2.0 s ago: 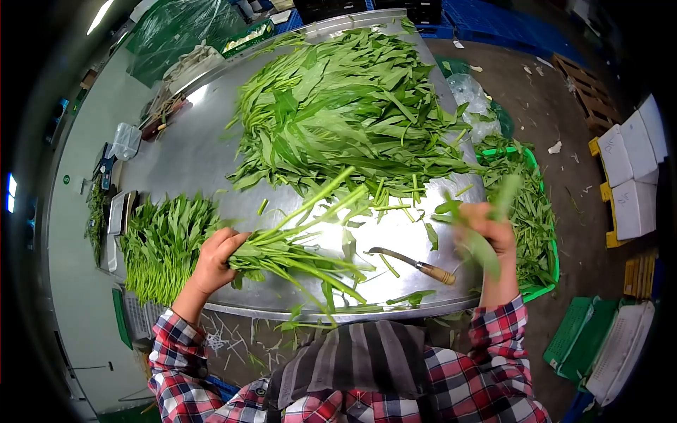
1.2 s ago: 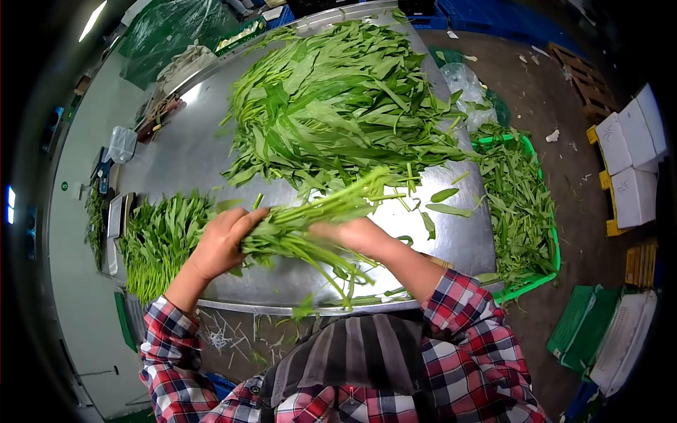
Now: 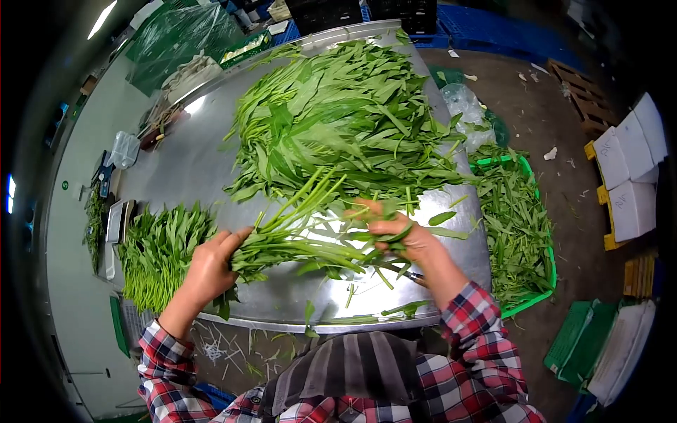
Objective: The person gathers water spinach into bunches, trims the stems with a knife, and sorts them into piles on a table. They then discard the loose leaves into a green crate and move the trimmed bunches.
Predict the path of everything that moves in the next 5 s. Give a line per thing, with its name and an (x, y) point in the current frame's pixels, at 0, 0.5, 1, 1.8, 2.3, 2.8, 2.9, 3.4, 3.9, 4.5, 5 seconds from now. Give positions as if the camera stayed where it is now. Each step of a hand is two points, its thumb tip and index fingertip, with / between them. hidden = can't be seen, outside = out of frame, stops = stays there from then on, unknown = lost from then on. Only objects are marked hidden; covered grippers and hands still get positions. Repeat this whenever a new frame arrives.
thin water spinach bunch: (270, 245) (264, 251) (305, 252) (258, 232) (274, 256) (259, 251) (257, 246) (254, 258) (259, 265) (265, 291) (263, 310)
small handful of loose leaves: (394, 235) (415, 228) (349, 221) (358, 257) (382, 255) (461, 230) (441, 265) (408, 253) (333, 287) (353, 296) (382, 227)
left hand: (233, 264)/(249, 227) (230, 264)/(247, 233) (258, 258)/(286, 229) (242, 250)/(241, 215) (253, 279)/(268, 243) (247, 276)/(258, 252) (241, 274)/(251, 253) (239, 284)/(249, 268) (254, 288)/(262, 271) (253, 308)/(265, 286) (242, 331)/(254, 314)
right hand: (371, 226)/(358, 207) (398, 201)/(394, 206) (337, 217)/(326, 202) (349, 236)/(346, 214) (352, 243)/(347, 247) (461, 205)/(453, 208) (435, 227)/(424, 232) (400, 195)/(393, 204) (304, 259)/(304, 262) (327, 287)/(322, 291) (356, 252)/(360, 234)

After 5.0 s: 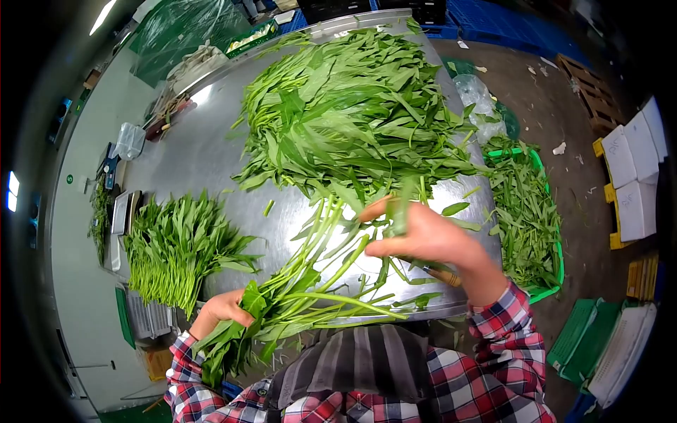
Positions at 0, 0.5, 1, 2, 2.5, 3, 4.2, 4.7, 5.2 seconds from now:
thin water spinach bunch: (273, 301) (272, 301) (276, 300) (251, 281) (271, 278) (312, 330) (356, 198) (275, 287) (293, 294)
small handful of loose leaves: (400, 217) (384, 192) (378, 221) (435, 209) (382, 218) hidden hidden hidden hidden
left hand: (251, 323)/(264, 306) (254, 323)/(267, 305) (253, 321)/(271, 304) (239, 302)/(245, 280) (260, 306)/(266, 283) (294, 339)/(311, 322) (282, 333)/(293, 315) (305, 334)/(316, 332) (308, 346)/(322, 341)
right hand: (373, 242)/(377, 223) (378, 207)/(374, 200) (340, 247)/(349, 237) (412, 206)/(417, 211) (354, 226)/(353, 226) (471, 209)/(479, 173) (355, 309)/(357, 312) (288, 370)/(298, 375) (323, 354)/(325, 352)

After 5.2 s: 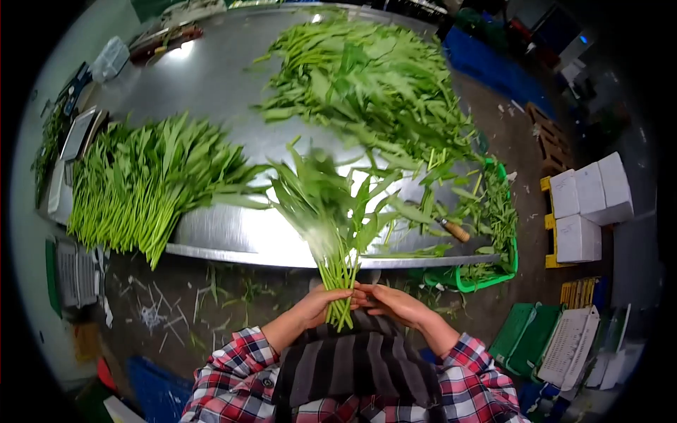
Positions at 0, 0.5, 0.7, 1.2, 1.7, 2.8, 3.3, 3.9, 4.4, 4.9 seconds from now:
thin water spinach bunch: (330, 231) (322, 239) (321, 236) (344, 226) (314, 236) (364, 215) (292, 217) (288, 215) (314, 231) (304, 208)
left hand: (348, 291)/(358, 287) (322, 304)/(333, 291) (332, 303)/(338, 296) (322, 302)/(328, 293) (324, 298)/(336, 297) (341, 299)/(314, 265) (318, 287)/(330, 283) (322, 284)/(324, 281) (313, 291)/(317, 292) (309, 292)/(319, 292)
right hand: (365, 299)/(357, 301) (360, 290)/(352, 285) (356, 285)/(347, 285) (395, 273)/(391, 275) (333, 292)/(338, 285) (318, 256)/(318, 256) (357, 261)/(355, 262) (323, 268)/(308, 250) (332, 288)/(313, 277) (362, 286)/(349, 281)

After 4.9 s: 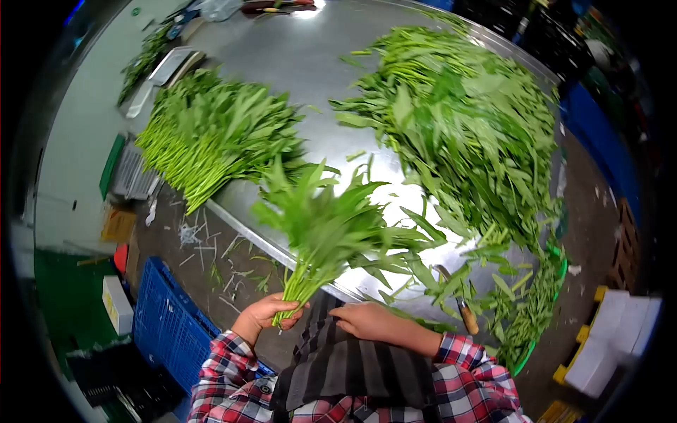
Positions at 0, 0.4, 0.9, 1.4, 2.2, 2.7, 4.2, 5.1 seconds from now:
thin water spinach bunch: (323, 233) (286, 167) (256, 186) (257, 166) (252, 160) stops
thick water spinach bunch: hidden hidden hidden (434, 82) (430, 66) (428, 47) (505, 254) (475, 260)
left hand: (296, 303)/(307, 305) (246, 223)/(253, 229) (220, 210)/(201, 195) (253, 187)/(248, 153) (237, 191)/(233, 162) (411, 93)/(407, 72) (518, 213)/(521, 229) (436, 210)/(453, 218)
right hand: (339, 325)/(332, 313) (332, 312)/(326, 298) (326, 291)/(324, 276) (336, 280)/(336, 266) (424, 73)/(423, 37) (437, 43)/(429, 22) (551, 223)/(558, 197) (516, 237)/(528, 215)

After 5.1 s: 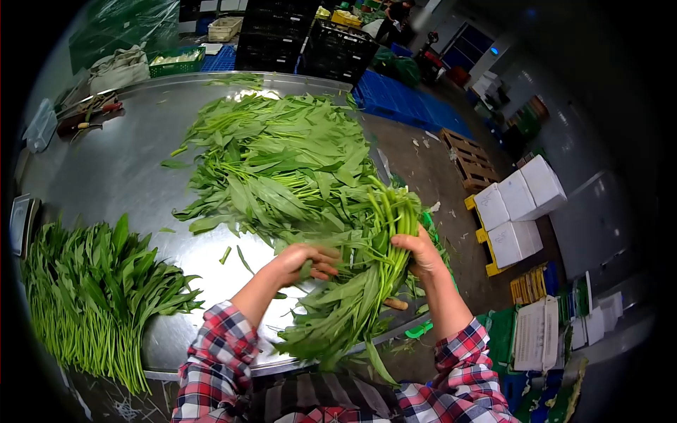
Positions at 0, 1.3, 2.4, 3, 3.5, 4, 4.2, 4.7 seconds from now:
thick water spinach bunch: (376, 270) (312, 236) (367, 251) (371, 251) (378, 250) (400, 238) (398, 246) (384, 239)
curved knife with wooden handle: hidden (405, 296) (454, 265) (434, 252) (437, 289) (449, 285) (455, 282) (473, 275)
left hand: (322, 259)/(335, 255) (317, 254)/(301, 231) (381, 259)/(373, 254) (385, 259)/(378, 257) (394, 248)/(384, 241) (427, 224)/(393, 201) (396, 221)/(349, 190) (395, 279)/(366, 246)
right hand: (393, 240)/(389, 220) (406, 307)/(401, 299) (441, 275)/(435, 274) (418, 262)/(418, 263) (426, 301)/(428, 294) (401, 259)/(369, 234) (414, 245)/(380, 241) (396, 259)/(372, 242)

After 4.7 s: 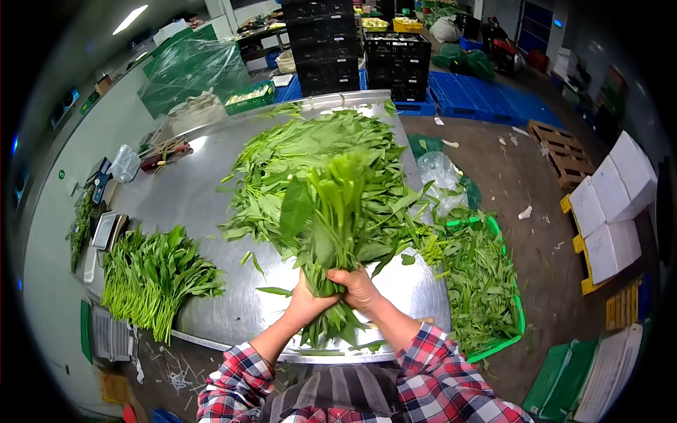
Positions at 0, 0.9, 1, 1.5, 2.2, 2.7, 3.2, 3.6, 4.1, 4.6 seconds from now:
thick water spinach bunch: (330, 249) (296, 284) (297, 289) (287, 288) (281, 294) (287, 288) (289, 288) (297, 278) (284, 268) (296, 274)
large handful of loose leaves: hidden hidden hidden (356, 252) (398, 237) (386, 238) (308, 234) (383, 235) (385, 250) (386, 243)
left hand: (343, 294)/(317, 254) (270, 289)/(299, 268) (269, 293)/(302, 271) (250, 286)/(281, 282) (239, 283)/(269, 280) (244, 277)/(285, 269) (248, 272)/(282, 250) (260, 276)/(294, 247) (236, 268)/(273, 239) (256, 276)/(290, 249)
right hand: (330, 271)/(324, 251) (392, 284)/(395, 269) (357, 289)/(359, 274) (366, 281)/(369, 268) (384, 266)/(382, 260) (378, 257)/(376, 256) (344, 278)/(336, 270) (382, 258)/(377, 246) (380, 275)/(375, 271) (380, 252)/(380, 266)

